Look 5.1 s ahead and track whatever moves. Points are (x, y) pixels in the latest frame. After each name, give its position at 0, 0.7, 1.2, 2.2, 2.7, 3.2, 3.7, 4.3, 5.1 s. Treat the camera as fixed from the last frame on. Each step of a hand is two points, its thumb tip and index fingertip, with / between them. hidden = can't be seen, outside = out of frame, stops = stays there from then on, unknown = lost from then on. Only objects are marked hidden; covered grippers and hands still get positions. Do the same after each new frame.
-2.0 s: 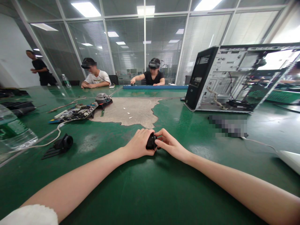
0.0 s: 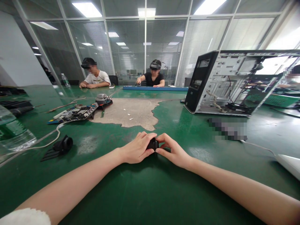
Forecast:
left hand: (154, 151)/(159, 136) (156, 151)/(160, 137) (157, 150)/(160, 138) (158, 150)/(161, 137) (161, 158)/(161, 139) (161, 161)/(161, 140) (160, 158)/(161, 139) stops

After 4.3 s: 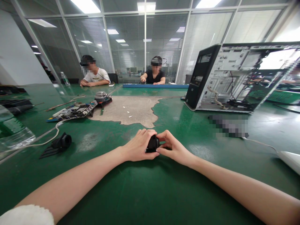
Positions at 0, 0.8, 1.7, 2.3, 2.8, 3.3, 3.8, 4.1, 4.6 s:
left hand: (158, 154)/(158, 136) (157, 154)/(158, 136) (158, 154)/(158, 136) (155, 147)/(159, 136) (156, 147)/(158, 136) (157, 156)/(158, 136) (156, 155)/(159, 136) (156, 148)/(158, 136) (156, 147)/(157, 136)

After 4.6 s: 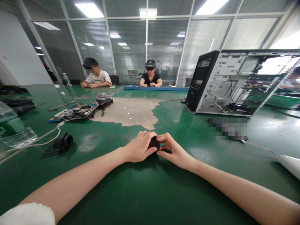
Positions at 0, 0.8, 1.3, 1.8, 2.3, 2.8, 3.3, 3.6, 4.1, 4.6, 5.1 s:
left hand: (157, 149)/(158, 138) (156, 148)/(158, 138) (155, 149)/(157, 139) (153, 149)/(154, 139) (152, 148)/(156, 136) (155, 149)/(155, 138) (156, 160)/(155, 138) (155, 161)/(154, 139) (154, 159)/(155, 139) stops

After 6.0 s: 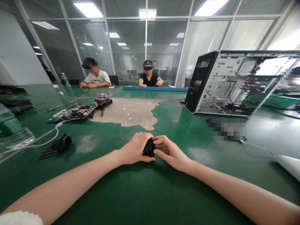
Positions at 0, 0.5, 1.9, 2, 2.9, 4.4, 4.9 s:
black plastic ring nut: (154, 147) (154, 147) (154, 146) (154, 146) (155, 148) (155, 145) (161, 140)
left hand: (154, 160)/(155, 139) (154, 160)/(155, 140) (154, 161)/(154, 139) (154, 159)/(155, 139) (153, 150)/(154, 140) (153, 156)/(154, 139) (153, 154)/(152, 138)
right hand: (156, 152)/(155, 146) (156, 153)/(155, 145) (156, 151)/(155, 143) (156, 151)/(154, 142) (155, 156)/(155, 146) (155, 150)/(157, 144) (160, 142)/(163, 137)

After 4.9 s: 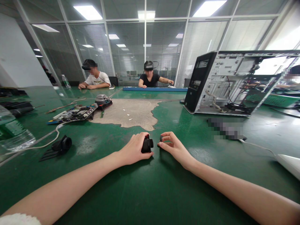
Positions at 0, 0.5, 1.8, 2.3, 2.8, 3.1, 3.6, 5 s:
black plastic ring nut: (161, 140) (155, 146) stops
right hand: (160, 142)/(162, 137) (154, 154)/(156, 145) (155, 154)/(156, 145) (155, 150)/(155, 145) (155, 149)/(155, 143) (156, 152)/(155, 146) (155, 153)/(155, 145) (156, 150)/(155, 143)

